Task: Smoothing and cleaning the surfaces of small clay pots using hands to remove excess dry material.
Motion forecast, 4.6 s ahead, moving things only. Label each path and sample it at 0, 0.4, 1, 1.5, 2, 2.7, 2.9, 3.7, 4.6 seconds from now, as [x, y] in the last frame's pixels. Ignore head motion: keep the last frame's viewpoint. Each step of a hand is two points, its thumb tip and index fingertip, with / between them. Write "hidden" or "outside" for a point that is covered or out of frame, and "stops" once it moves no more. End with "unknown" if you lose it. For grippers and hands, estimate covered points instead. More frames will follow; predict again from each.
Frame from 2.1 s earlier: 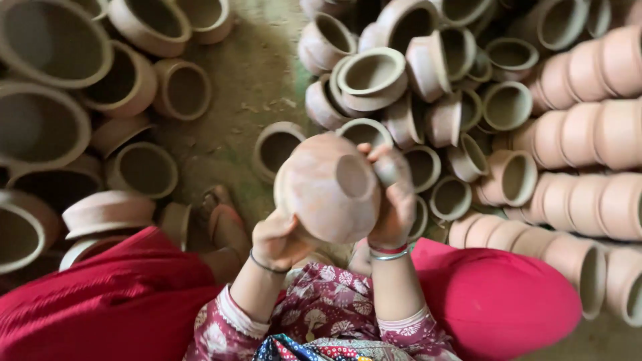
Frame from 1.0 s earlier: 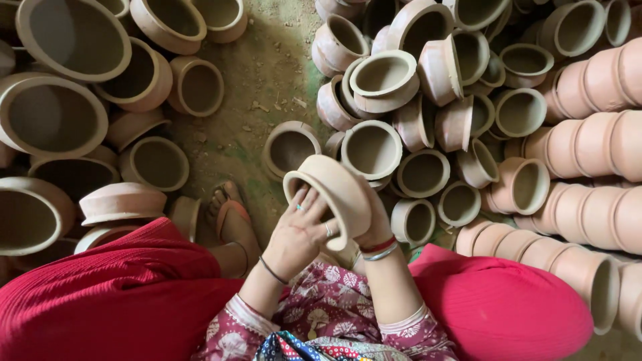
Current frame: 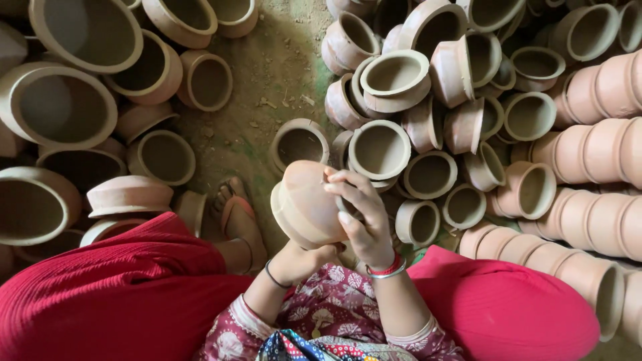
small clay pot: [311, 204] [337, 216] [324, 202] [346, 219] [367, 212] [316, 219] [292, 217] [190, 179] outside
metal ring scraper: [342, 204] [344, 180] [361, 192] [353, 172] [389, 164] [367, 186] [345, 196] [312, 187] [346, 203]
left hand: [331, 250]/[344, 228] [336, 260]/[347, 248] [281, 226]/[310, 183] [348, 272]/[360, 255] [359, 255]/[352, 251] [320, 207]/[306, 233] [315, 208]/[311, 226] [255, 120]/[265, 141] outside
right hand: [345, 215]/[329, 190] [353, 183]/[331, 169] [364, 206]/[347, 164] [366, 175]/[338, 156] [405, 167]/[381, 139] [390, 171]/[353, 171] [377, 199]/[332, 187] [327, 182]/[315, 161] [342, 208]/[349, 185]

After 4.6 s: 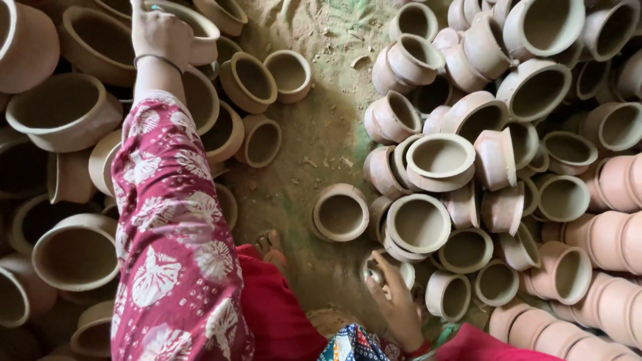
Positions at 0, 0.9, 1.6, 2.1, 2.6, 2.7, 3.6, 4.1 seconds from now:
small clay pot: [184, 33] [169, 48] stops
small clay pot: [340, 213] [340, 213] [334, 219] [376, 314] [385, 316] [385, 330] [397, 295] [357, 319]
metal ring scraper: [374, 273] [416, 251] [412, 253] [404, 255] [404, 271] [397, 278] [423, 266] [364, 276]
left hand: [182, 29]/[172, 42] [360, 223]/[342, 221] [342, 210]/[337, 214] [341, 261]/[342, 241] [332, 273]/[361, 241] [336, 274]/[365, 241] [350, 285]/[359, 232] [332, 277]/[341, 261]
right hand: [371, 279]/[378, 253] [419, 256]/[423, 228] [412, 257]/[417, 229] [417, 263]/[401, 238] [402, 267]/[401, 249] [393, 274]/[389, 254] [406, 266]/[427, 248] [365, 285]/[353, 267]

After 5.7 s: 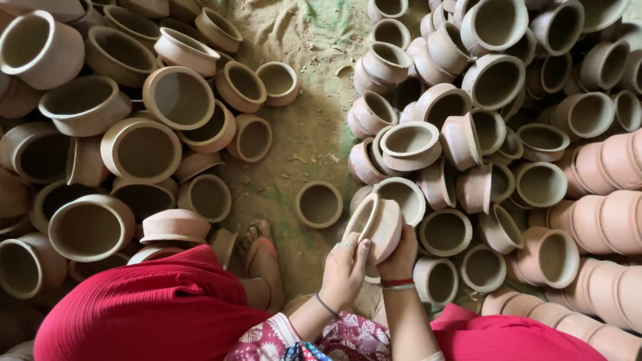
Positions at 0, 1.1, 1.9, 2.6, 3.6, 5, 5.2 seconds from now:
small clay pot: [373, 229] [345, 263] [376, 251] [356, 243] [350, 237] [335, 229] [328, 214]
metal ring scraper: hidden hidden hidden [369, 236] [365, 241] [361, 242] [366, 252]
left hand: [365, 242]/[367, 242] [355, 243]/[347, 245] [363, 239]/[362, 245] [359, 237]/[347, 244] [349, 227]/[346, 239] [334, 214]/[335, 220] [316, 201]/[320, 214]
right hand: [402, 222]/[380, 206] [358, 248]/[344, 235] [414, 228]/[394, 205] [355, 240]/[370, 213] [353, 236]/[370, 221] [350, 245]/[361, 223] [353, 260]/[360, 236]

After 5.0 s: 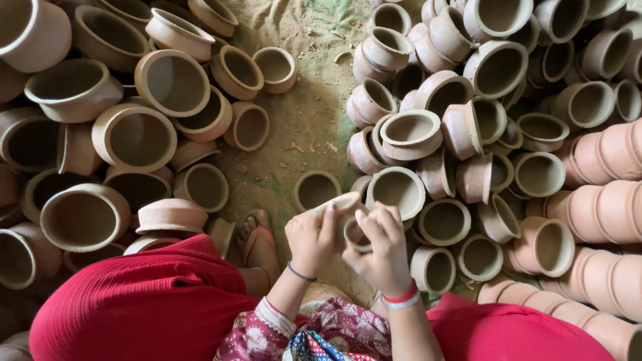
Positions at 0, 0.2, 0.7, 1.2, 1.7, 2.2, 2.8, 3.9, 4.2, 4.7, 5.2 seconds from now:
small clay pot: [333, 221] [326, 206] [348, 234] [341, 218] [343, 217] [336, 213] [355, 222] [327, 205] [341, 215] [349, 214] [345, 229]
metal ring scraper: [359, 234] [364, 243] [363, 239] [360, 242] [368, 230] [364, 237] [387, 220] [360, 239] [354, 243] [408, 205] [391, 232]
left hand: [331, 206]/[332, 212] [314, 192]/[317, 206] [343, 207]/[344, 229] [328, 193]/[337, 212] [318, 188]/[329, 208] [311, 188]/[320, 209] [351, 210]/[351, 214] [307, 187]/[306, 221] [311, 187]/[311, 222] [307, 191]/[334, 193] [320, 245]/[345, 214]
right hand: [349, 237]/[359, 215] [351, 251]/[358, 228] [345, 236]/[362, 214] [344, 238]/[359, 221] [349, 235]/[373, 204] [352, 237]/[362, 211] [387, 226]/[405, 196] [339, 242]/[357, 219] [333, 241]/[354, 214] [409, 209]/[405, 192] [387, 247]/[378, 220]

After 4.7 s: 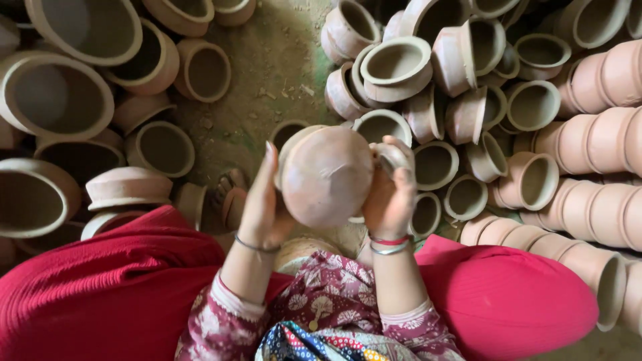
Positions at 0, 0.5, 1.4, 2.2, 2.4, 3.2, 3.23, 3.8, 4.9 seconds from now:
small clay pot: [325, 175] [320, 195] [302, 190] [307, 203] [315, 209] [294, 195] [296, 196] [330, 206] [299, 207]
metal ring scraper: [392, 160] [373, 195] [348, 190] [335, 183] [338, 186] [351, 202] [351, 204] hidden [340, 196]
left hand: [273, 152]/[307, 151] [291, 216]/[320, 175] [307, 225]/[319, 189] [318, 246]/[328, 231] [323, 255]/[330, 241] [276, 227]/[294, 184] [280, 230]/[297, 187] [335, 257]/[347, 239] [324, 257]/[326, 208]
right hand: [393, 165]/[388, 145] [369, 213]/[358, 182] [351, 196]/[343, 162] [329, 180]/[325, 172] [333, 172]/[320, 170] [337, 214]/[341, 179] [336, 215]/[337, 183] [359, 180]/[345, 172] [343, 206]/[328, 172]

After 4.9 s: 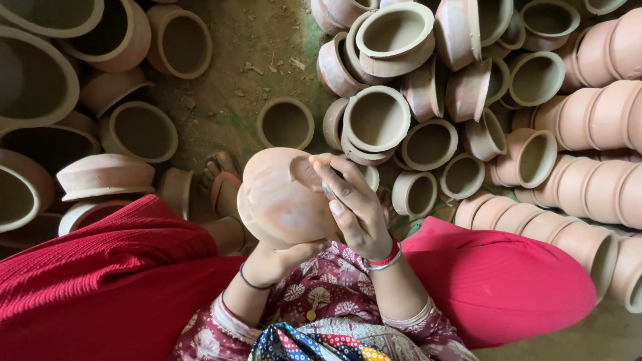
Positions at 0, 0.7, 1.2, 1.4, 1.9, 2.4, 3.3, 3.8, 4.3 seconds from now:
small clay pot: [289, 199] [308, 200] [294, 199] [301, 204] [335, 201] [302, 196] [300, 199] [297, 187] [319, 196]
metal ring scraper: [334, 189] [351, 152] [338, 208] [335, 199] [353, 153] [344, 195] [318, 198] [337, 199] [343, 145]
left hand: [316, 251]/[318, 198] [322, 254]/[335, 230] [312, 256]/[327, 205] [319, 255]/[336, 232] [336, 241]/[339, 233] [290, 197]/[289, 222] [280, 219]/[300, 200] [259, 219]/[304, 197] [312, 227]/[317, 202]
right hand: [337, 200]/[320, 162] [349, 155]/[335, 134] [331, 216]/[315, 195] [330, 201]/[316, 179] [360, 161]/[338, 137] [344, 209]/[324, 185] [317, 217]/[302, 190] [327, 207]/[319, 182] [345, 147]/[336, 135]

